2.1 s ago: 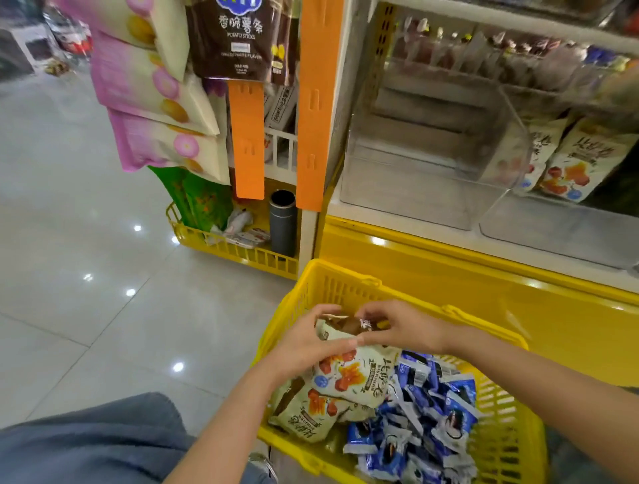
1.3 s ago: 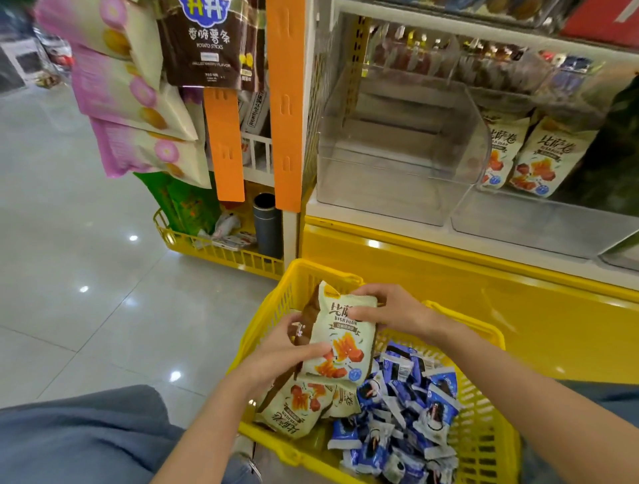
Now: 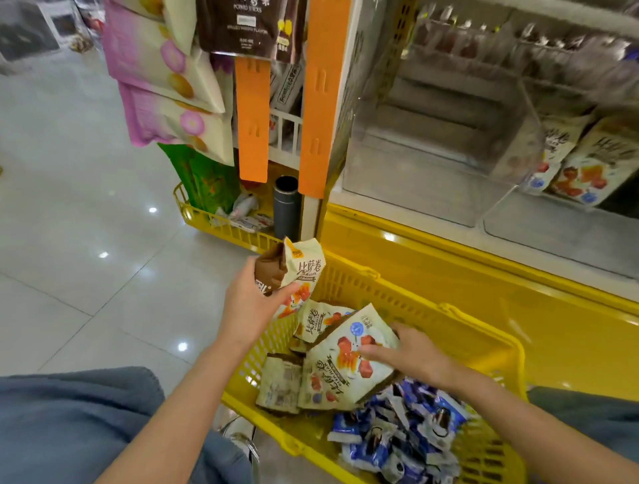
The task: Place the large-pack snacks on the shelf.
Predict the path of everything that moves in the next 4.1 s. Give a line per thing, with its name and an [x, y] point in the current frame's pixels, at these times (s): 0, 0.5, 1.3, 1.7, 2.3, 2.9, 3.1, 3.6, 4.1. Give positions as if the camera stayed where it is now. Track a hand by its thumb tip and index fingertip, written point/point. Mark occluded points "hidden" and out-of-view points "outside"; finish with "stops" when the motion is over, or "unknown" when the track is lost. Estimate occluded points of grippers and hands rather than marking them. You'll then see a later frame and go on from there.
cream and brown pizza roll bag: [293, 274] [401, 243] [413, 194] [467, 173] [482, 153] [494, 163] [499, 177] [571, 249] outside
cream and brown pizza roll bag: [344, 359] [505, 302] [489, 244] [537, 248] [630, 141] [547, 172] stops
left hand: [303, 283]/[279, 261] [417, 244]/[392, 225] [453, 198]/[414, 191] [492, 170]/[461, 165] [481, 115]/[472, 127] [495, 126]/[490, 128] [508, 139]/[498, 140] [632, 220]/[607, 201] [599, 208]/[576, 201]
right hand: [356, 350]/[364, 338] [550, 282]/[514, 280] [487, 274]/[485, 268] [568, 214]/[526, 231] outside [545, 166]/[570, 158] [589, 137]/[618, 118] [618, 243]/[584, 203] outside

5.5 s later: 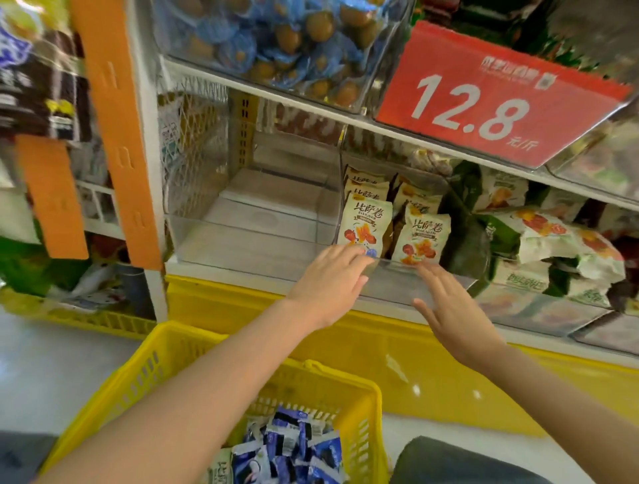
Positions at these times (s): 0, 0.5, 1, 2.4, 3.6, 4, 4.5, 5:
cream and brown pizza roll bag: outside outside outside [146, 431] [77, 377] [109, 368] [217, 284] [258, 249]
cream and brown pizza roll bag: [203, 411] [203, 411] [203, 411] hidden [188, 460] [219, 431] [388, 240] [377, 223]
left hand: [368, 271]/[375, 250] [126, 374]/[136, 362] [83, 421]/[92, 416] [154, 446]/[142, 416] [94, 388]/[76, 375] [140, 375]/[116, 354] [243, 290]/[223, 258] [278, 258]/[255, 233]
right hand: [407, 298]/[413, 262] [267, 379]/[270, 370] [185, 465]/[203, 434] [176, 395]/[185, 383] [176, 458]/[202, 429] [210, 422]/[223, 406] [387, 244]/[398, 227] [375, 227]/[380, 216]

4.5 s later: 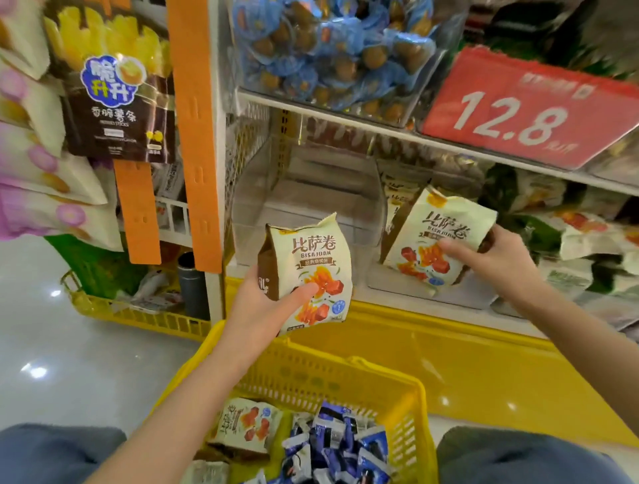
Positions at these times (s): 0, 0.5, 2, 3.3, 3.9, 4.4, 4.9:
cream and brown pizza roll bag: [308, 274] [331, 253] [486, 268] [466, 261] stops
cream and brown pizza roll bag: [435, 239] [419, 225] [407, 251] stops
cream and brown pizza roll bag: [205, 473] [205, 473] [205, 473] [205, 473] [205, 473] [205, 473] outside
left hand: [314, 284]/[295, 257] [341, 256]/[317, 235] [475, 278]/[457, 241] [425, 255]/[421, 257] [324, 324]/[326, 308] [164, 405]/[166, 420] [165, 399]/[164, 418]
right hand: [437, 242]/[445, 227] [418, 229]/[421, 218] [501, 281]/[498, 246] [463, 245]/[474, 211] [360, 352]/[357, 333] [230, 452]/[237, 432] [189, 475]/[200, 457]

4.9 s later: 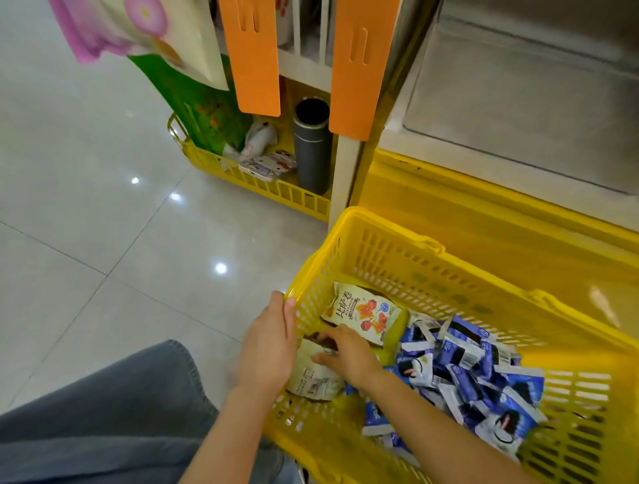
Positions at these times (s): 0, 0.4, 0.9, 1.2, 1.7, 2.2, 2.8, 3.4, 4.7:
cream and brown pizza roll bag: [315, 371] [346, 370] [401, 350] [405, 361] [373, 362] [336, 278] [328, 251] [340, 288] outside
cream and brown pizza roll bag: [361, 312] [361, 312] [361, 312] [361, 312] [361, 312] [361, 312] [356, 327] [383, 323] outside
left hand: [292, 297]/[291, 314] [289, 298]/[287, 303] [405, 360]/[376, 310] [379, 334]/[377, 309] [404, 351]/[354, 297] [346, 287]/[315, 260] [340, 262]/[313, 238] [343, 282]/[318, 263] outside
right hand: [310, 354]/[318, 336] [356, 345]/[364, 350] [434, 311]/[437, 329] [436, 334]/[418, 310] [389, 336]/[378, 319] [389, 284]/[385, 270] [357, 323]/[383, 302] [377, 317]/[401, 318] outside

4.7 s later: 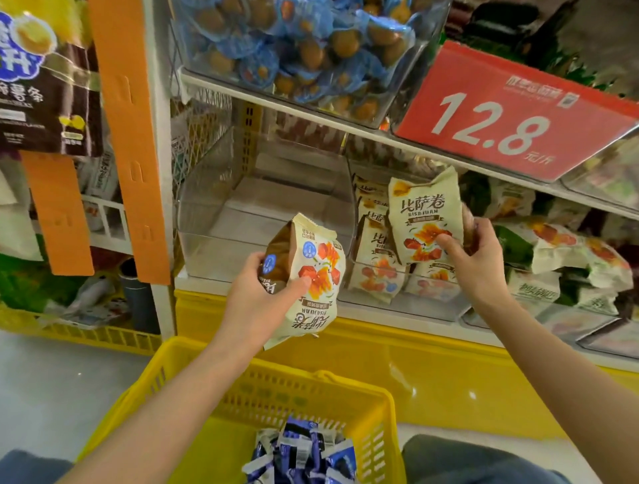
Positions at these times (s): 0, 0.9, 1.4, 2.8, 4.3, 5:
cream and brown pizza roll bag: [305, 279] [313, 282] [315, 281] [305, 267] [396, 232] [385, 255]
cream and brown pizza roll bag: [427, 218] [395, 230] [413, 249] [457, 279] stops
left hand: [310, 276]/[289, 258] [319, 277]/[299, 261] [323, 275]/[302, 259] [309, 261]/[291, 245] [333, 243]/[323, 255] [333, 250]/[327, 255]
right hand: [437, 232]/[452, 225] [393, 229]/[401, 184] [390, 245]/[410, 211] [365, 263]/[371, 218] [399, 228]/[414, 181] [373, 246]/[368, 207]

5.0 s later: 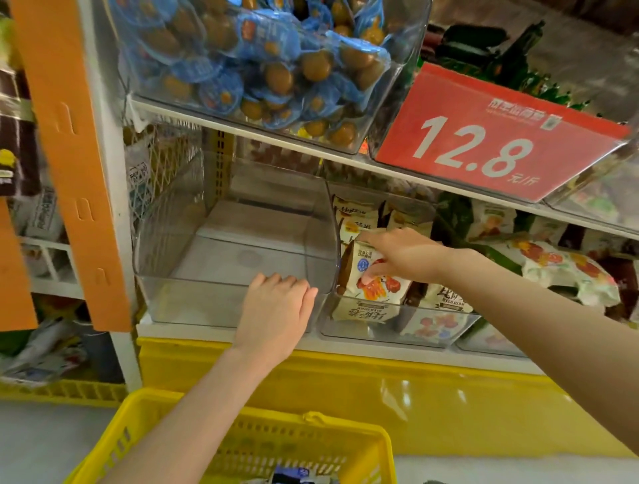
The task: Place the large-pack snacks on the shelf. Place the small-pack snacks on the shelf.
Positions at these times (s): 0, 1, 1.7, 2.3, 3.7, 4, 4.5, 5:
cream and brown pizza roll bag: [371, 282] [400, 263] [386, 336] [376, 273] [375, 294] stops
left hand: [315, 284]/[309, 287] [345, 279]/[325, 264] [401, 332]/[391, 275] [320, 283]/[316, 292] [293, 344]/[299, 322] [162, 450]/[170, 427] outside outside/[76, 467]
right hand: [357, 274]/[350, 232] [425, 233]/[430, 239] [385, 345]/[392, 271] [372, 274]/[391, 239] [358, 341]/[356, 306] [300, 460]/[299, 432] outside/[294, 463] outside

